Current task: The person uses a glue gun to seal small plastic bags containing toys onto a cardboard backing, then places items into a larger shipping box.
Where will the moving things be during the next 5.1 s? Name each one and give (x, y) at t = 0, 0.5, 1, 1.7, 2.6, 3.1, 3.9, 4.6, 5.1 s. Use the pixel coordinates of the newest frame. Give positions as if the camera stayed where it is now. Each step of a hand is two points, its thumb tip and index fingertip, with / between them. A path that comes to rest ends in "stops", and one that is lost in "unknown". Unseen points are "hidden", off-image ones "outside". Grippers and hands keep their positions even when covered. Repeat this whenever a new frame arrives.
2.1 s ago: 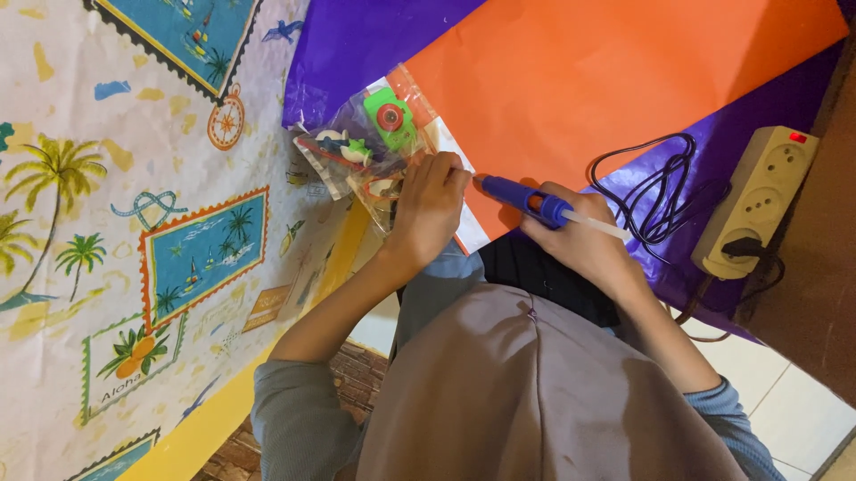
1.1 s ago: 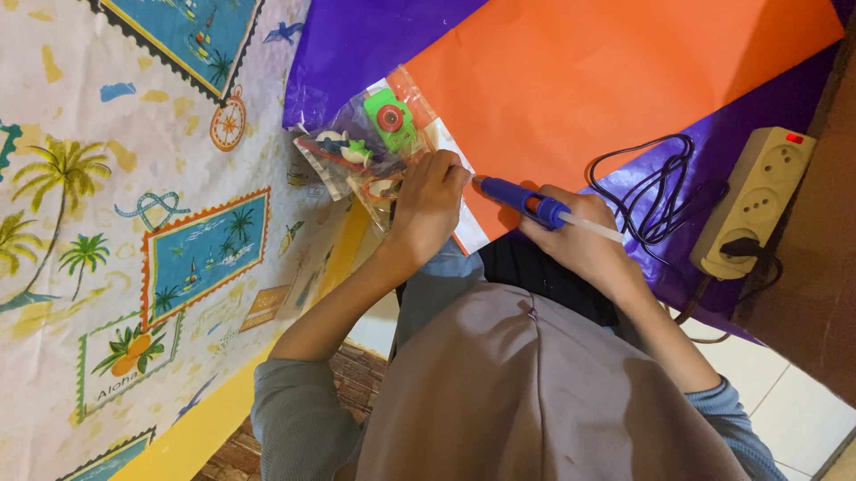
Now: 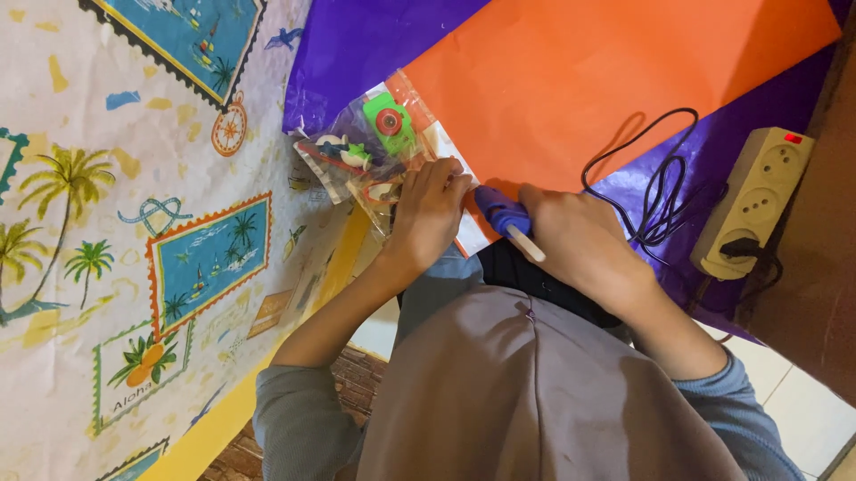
blue hot glue gun: (502, 211) (547, 186) (561, 165) (539, 181) (541, 171) (555, 178) stops
left hand: (468, 176)/(467, 183) (461, 187)/(464, 175) (470, 174)/(468, 181) (468, 187)/(472, 179) (472, 194)/(471, 181) (439, 173)/(449, 161) (448, 172)/(453, 157) (424, 162)/(434, 139) (425, 159)/(428, 143)
right hand: (519, 235)/(528, 214) (564, 213)/(568, 190) (557, 195)/(568, 173) (549, 214)/(550, 178) (598, 199)/(574, 158) (483, 196)/(455, 173) (485, 199)/(465, 174) (481, 193)/(459, 164) (470, 199)/(456, 167)

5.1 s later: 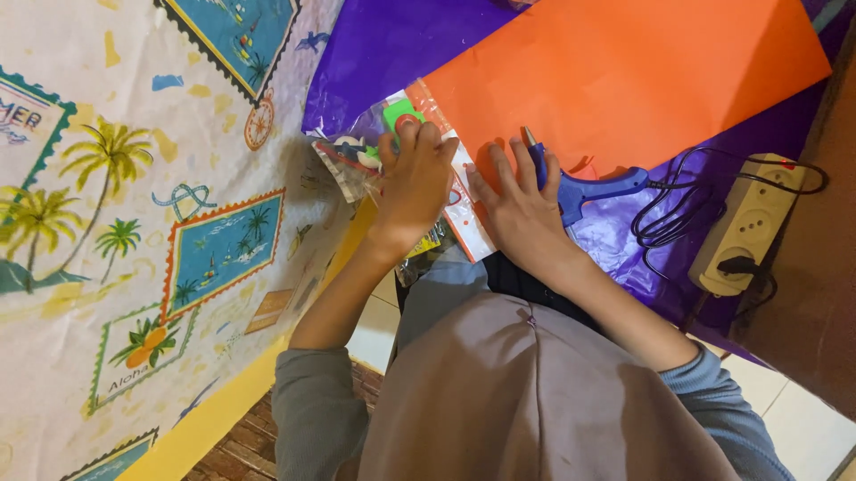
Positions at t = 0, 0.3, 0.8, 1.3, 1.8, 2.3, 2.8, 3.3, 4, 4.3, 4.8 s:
left hand: (444, 162)/(449, 147) (442, 161)/(453, 145) (444, 166)/(452, 149) (443, 162)/(452, 148) (444, 161)/(454, 150) (442, 161)/(452, 149) (442, 161)/(452, 149) (447, 165)/(452, 151) (568, 176)/(574, 182) (678, 230)/(669, 234) (799, 300)/(835, 305)
right hand: (484, 204)/(473, 173) (491, 210)/(482, 182) (491, 218)/(479, 186) (495, 224)/(487, 194) (497, 221)/(486, 192) (501, 228)/(485, 193) (498, 233)/(485, 195) (510, 217)/(502, 202) (622, 246)/(643, 254) (732, 298)/(749, 317) outside

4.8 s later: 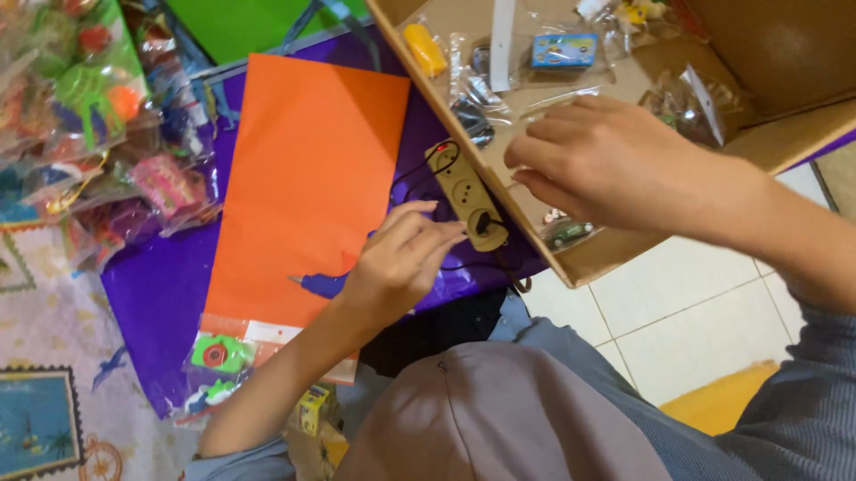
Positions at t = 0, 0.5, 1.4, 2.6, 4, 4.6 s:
small clear bag with dark toy: hidden hidden hidden hidden (254, 300) (240, 342)
left hand: (453, 236)/(458, 226) (498, 219)/(525, 202) (549, 241)/(530, 237) (532, 219)/(519, 219) (265, 314)/(266, 321) (102, 469)/outside
right hand: (529, 173)/(530, 160) (533, 194)/(537, 177) (544, 230)/(545, 226) (576, 216)/(541, 204) (314, 312)/(247, 302) (255, 320)/(219, 329)

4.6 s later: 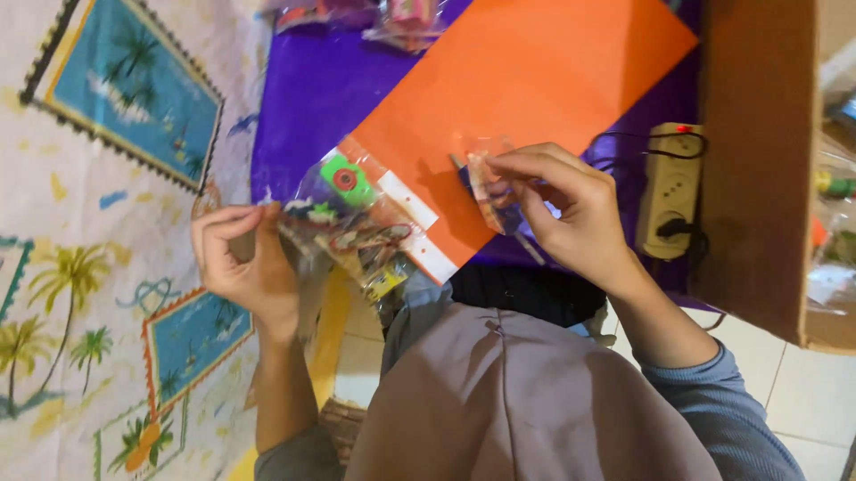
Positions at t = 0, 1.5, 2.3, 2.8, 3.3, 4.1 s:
blue hot glue gun: (506, 210) (506, 210) (548, 206) (536, 221) stops
small clear bag with dark toy: (491, 187) (442, 248) (398, 240) (398, 240) (399, 238) (427, 231)
left hand: (277, 193)/(267, 216) (445, 225)/(437, 214) (461, 207)/(457, 204) (459, 210)/(453, 206) (474, 209)/(459, 198) (489, 239)/(465, 212)
right hand: (515, 177)/(491, 162) (477, 254)/(450, 216) (568, 212)/(551, 182) (534, 239)/(535, 211) stops

